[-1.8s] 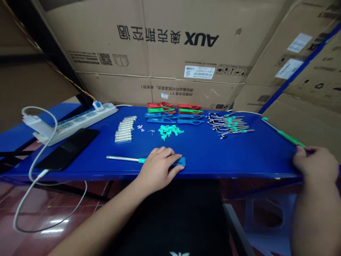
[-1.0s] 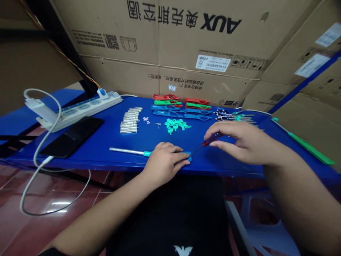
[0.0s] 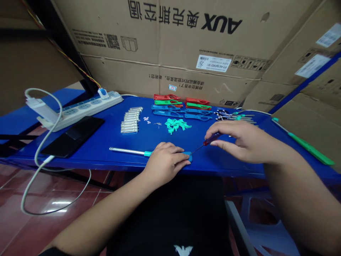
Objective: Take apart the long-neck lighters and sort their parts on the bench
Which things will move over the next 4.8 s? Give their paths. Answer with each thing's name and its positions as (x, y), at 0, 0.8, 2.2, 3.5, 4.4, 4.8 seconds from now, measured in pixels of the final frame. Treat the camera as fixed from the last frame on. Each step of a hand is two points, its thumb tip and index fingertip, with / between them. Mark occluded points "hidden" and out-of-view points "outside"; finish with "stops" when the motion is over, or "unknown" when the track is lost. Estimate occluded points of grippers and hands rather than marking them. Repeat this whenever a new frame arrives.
small red-handled screwdriver: (204, 144) (193, 138) (196, 140) (193, 143) (194, 143) (193, 140)
right hand: (214, 143)/(207, 142) (192, 138)/(191, 139) (190, 139)/(198, 137) (190, 147)/(184, 141) (204, 147)/(187, 144) (193, 145)/(191, 138)

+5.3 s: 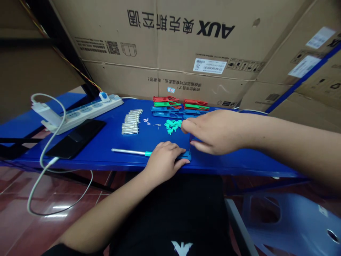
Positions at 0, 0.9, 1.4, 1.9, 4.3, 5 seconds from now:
blue long-neck lighter: (151, 154) (151, 154) (151, 154) (149, 155) (292, 143) (289, 145)
small red-handled screwdriver: (191, 139) (194, 140) (192, 141) (205, 135) (201, 142) (201, 142)
left hand: (189, 162)/(185, 153) (189, 161)/(185, 153) (189, 161)/(185, 152) (180, 160)/(182, 138) (138, 71)/(145, 87) (146, 106)/(144, 107)
right hand: (192, 145)/(191, 136) (195, 140)/(197, 136) (192, 144)/(195, 138) (210, 135)/(210, 135) (276, 128)/(276, 137) (240, 122)/(238, 122)

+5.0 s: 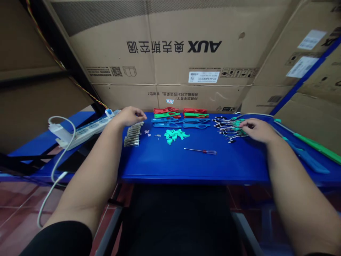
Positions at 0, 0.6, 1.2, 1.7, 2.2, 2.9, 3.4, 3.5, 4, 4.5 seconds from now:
blue lighter shell half: (167, 121) (167, 121) (169, 115) (169, 119) (188, 163) stops
metal lighter neck with green collar and wires: hidden hidden hidden hidden hidden (251, 136) (246, 132) (242, 131) (214, 149) (213, 152)
left hand: (146, 119)/(145, 120) (159, 127)/(159, 125) (158, 117)/(158, 118) (160, 120)/(159, 121) (172, 167)/(173, 169) (179, 138)/(178, 139) (182, 142)/(182, 142) (184, 144)/(184, 144) (197, 155)/(199, 142) (200, 155)/(202, 153)
right hand: (241, 127)/(239, 128) (235, 126)/(235, 127) (236, 124)/(237, 126) (235, 124)/(236, 126) (235, 126)/(234, 127) (242, 139)/(239, 138) (238, 130)/(235, 131) (236, 130)/(232, 131) (212, 148)/(206, 147) (210, 155)/(205, 153)

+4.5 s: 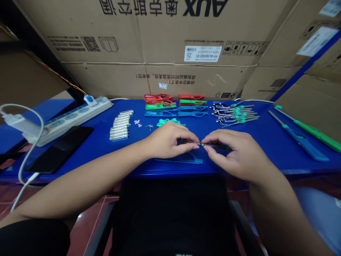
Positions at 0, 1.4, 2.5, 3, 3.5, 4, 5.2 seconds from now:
metal lighter neck with green collar and wires: (213, 145) (215, 145) (211, 153) (211, 153) (209, 155) (215, 161) (210, 159)
left hand: (198, 149)/(200, 146) (190, 150)/(197, 136) (189, 152)/(196, 154) (195, 153)/(199, 153) (195, 153)/(199, 153) (201, 155)/(200, 152) (187, 171)/(196, 153)
right hand: (209, 148)/(204, 146) (210, 146)/(204, 144) (205, 156)/(199, 153) (206, 154)/(203, 152) (203, 151)/(202, 151) (202, 148)/(202, 147) (201, 159)/(196, 157)

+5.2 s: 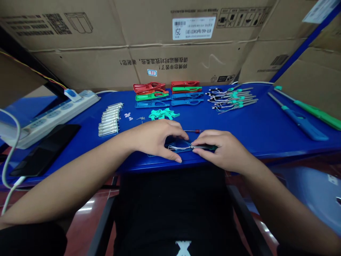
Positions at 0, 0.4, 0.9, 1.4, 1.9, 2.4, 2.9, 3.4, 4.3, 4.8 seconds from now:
blue lighter shell half: (179, 147) (180, 147) (181, 147) (184, 149) (183, 148) (184, 150) stops
left hand: (181, 162)/(190, 143) (179, 155)/(189, 145) (180, 154)/(191, 148) (191, 145)/(191, 146) (186, 157)/(190, 144) (187, 156)/(188, 151) (186, 158)/(187, 152) (185, 157)/(187, 157) (182, 155)/(189, 156) (182, 157)/(189, 159)
right hand: (195, 149)/(190, 147) (198, 148)/(189, 148) (199, 146)/(189, 146) (200, 144)/(189, 145) (202, 149)/(192, 148) (201, 151)/(195, 152) (201, 153)/(197, 154) (202, 153)/(197, 154) stops

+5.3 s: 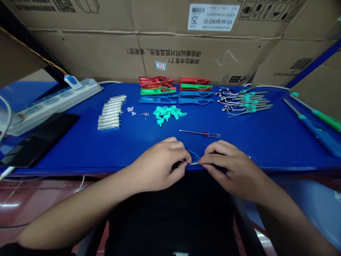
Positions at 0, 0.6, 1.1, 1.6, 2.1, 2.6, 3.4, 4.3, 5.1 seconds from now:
blue lighter shell half: (189, 157) (186, 157) (185, 158) (179, 157) stops
left hand: (187, 164)/(193, 166) (182, 163)/(190, 164) (181, 156)/(190, 155) (168, 159)/(175, 155) (172, 157)/(174, 155) (171, 158)/(173, 157) (175, 152)/(183, 152) (172, 155)/(178, 156) (164, 161)/(180, 156)
right hand: (207, 164)/(198, 166) (204, 164)/(197, 164) (202, 162)/(198, 165) stops

